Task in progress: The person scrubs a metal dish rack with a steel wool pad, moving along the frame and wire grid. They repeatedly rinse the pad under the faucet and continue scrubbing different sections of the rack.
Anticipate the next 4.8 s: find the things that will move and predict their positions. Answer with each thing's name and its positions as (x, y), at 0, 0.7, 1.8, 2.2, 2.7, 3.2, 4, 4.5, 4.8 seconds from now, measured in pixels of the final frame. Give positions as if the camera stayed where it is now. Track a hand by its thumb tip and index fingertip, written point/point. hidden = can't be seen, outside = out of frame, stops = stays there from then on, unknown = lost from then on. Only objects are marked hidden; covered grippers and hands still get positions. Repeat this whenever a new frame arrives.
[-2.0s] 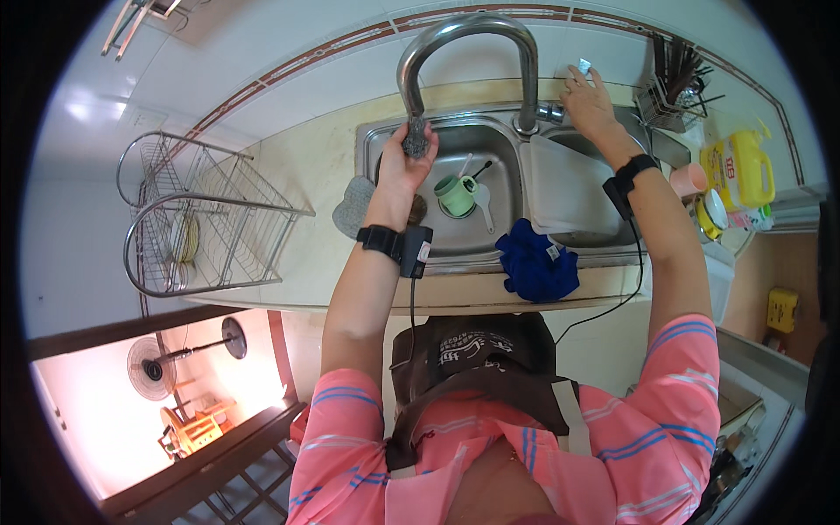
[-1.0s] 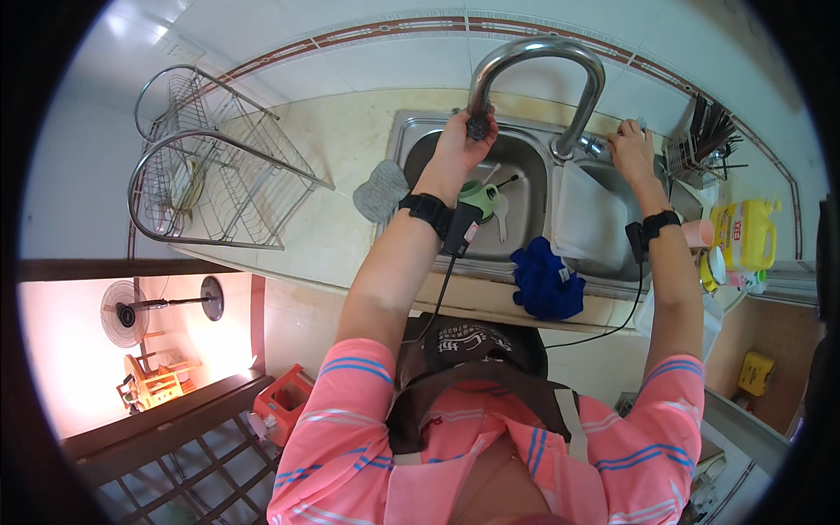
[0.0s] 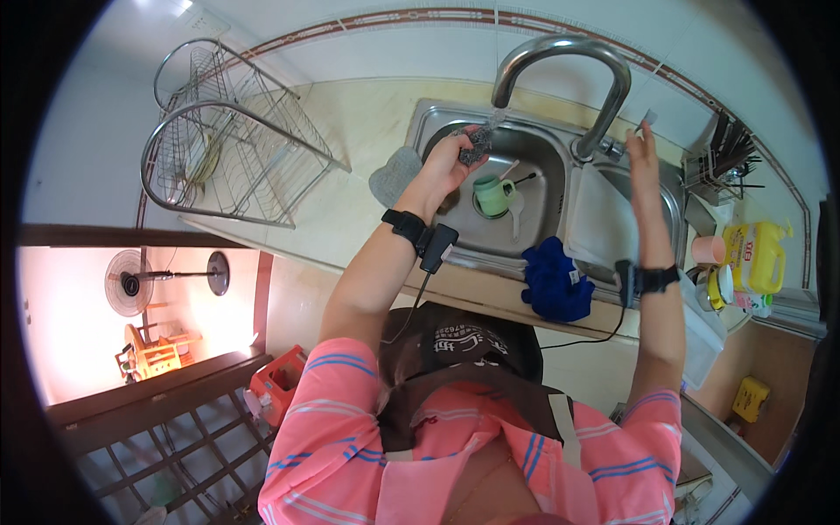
steel wool pad: (474, 144) (473, 172) (162, 171) (184, 133) (221, 83) (230, 76) (243, 65) hidden hidden
metal wire dish rack: (236, 142) (236, 142) (243, 134) (252, 136) (248, 128) (252, 115) (257, 116) (237, 122) (231, 120)
left hand: (473, 142)/(480, 128) (461, 189)/(450, 144) (201, 165)/(192, 168) (204, 163)/(197, 167) (196, 169)/(198, 171) (203, 168)/(206, 172) (207, 156)/(205, 156) (277, 186)/(254, 157) (327, 195)/(323, 173)
right hand: (622, 129)/(633, 118) (478, 174)/(474, 162) (159, 174)/(158, 163) (172, 186)/(179, 171) (202, 70)/(229, 84) (190, 166)/(192, 162) (228, 48)/(239, 56) (209, 160)/(214, 153) (213, 162)/(217, 157)

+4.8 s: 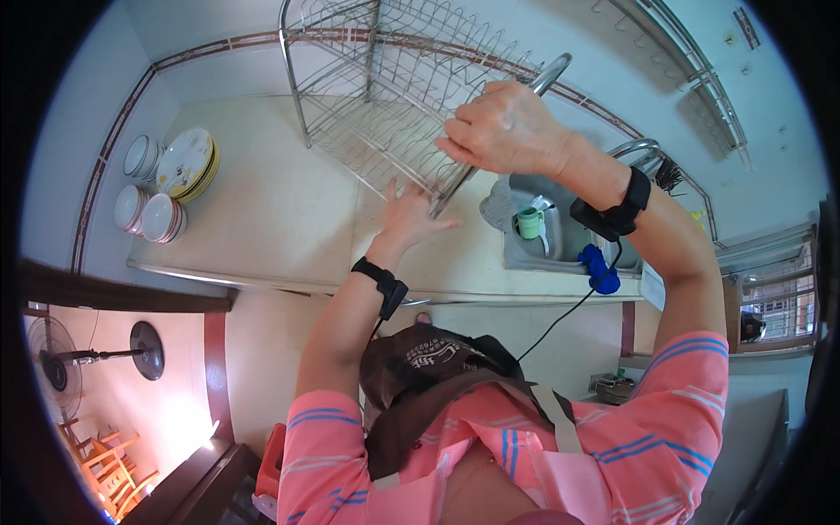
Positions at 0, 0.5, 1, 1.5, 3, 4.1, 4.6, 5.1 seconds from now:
steel wool pad: hidden hidden (539, 78) (612, 131) (620, 100) (620, 141) (639, 115) (602, 170)
metal wire dish rack: (400, 98) (415, 92) (398, 97) (445, 117) (439, 115) (446, 122) (445, 127) (443, 131)
left hand: (447, 220)/(429, 196) (441, 229)/(431, 225) (443, 227)/(430, 229) (451, 233)/(455, 206) (451, 232)/(440, 209) (461, 225)/(452, 202) stops
right hand: (446, 141)/(481, 139) (547, 57)/(548, 79) (563, 61)/(541, 64) (634, 121)/(617, 116) (623, 86)/(620, 88) (605, 140)/(622, 137) (629, 111)/(643, 114) (595, 164)/(597, 150)

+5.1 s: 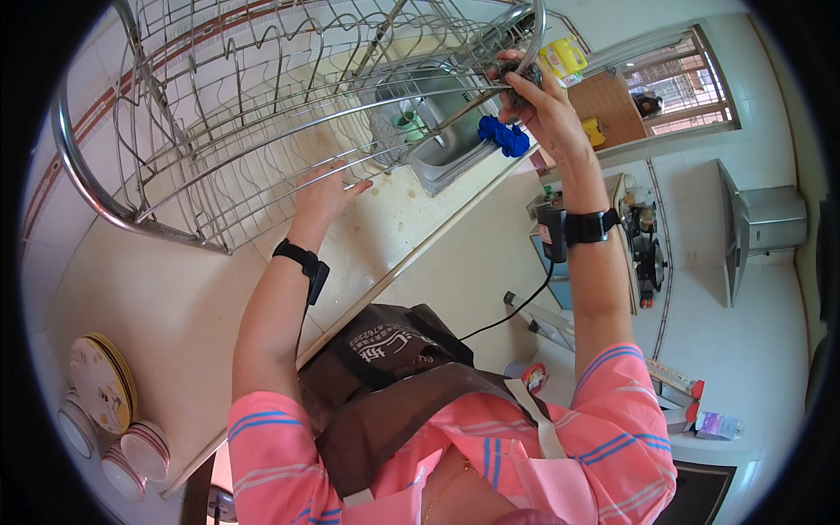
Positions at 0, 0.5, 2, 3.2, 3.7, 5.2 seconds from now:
steel wool pad: (520, 77) (528, 113) (474, 123) (511, 95) (478, 113) (524, 68)
metal wire dish rack: (295, 112) (291, 121) (295, 128) (295, 134) (294, 132) (289, 98)
right hand: (512, 75)/(502, 53) (536, 103)/(541, 85) (467, 105)/(471, 102) (494, 89)/(495, 78) (458, 108)/(455, 100) (499, 58)/(504, 60)

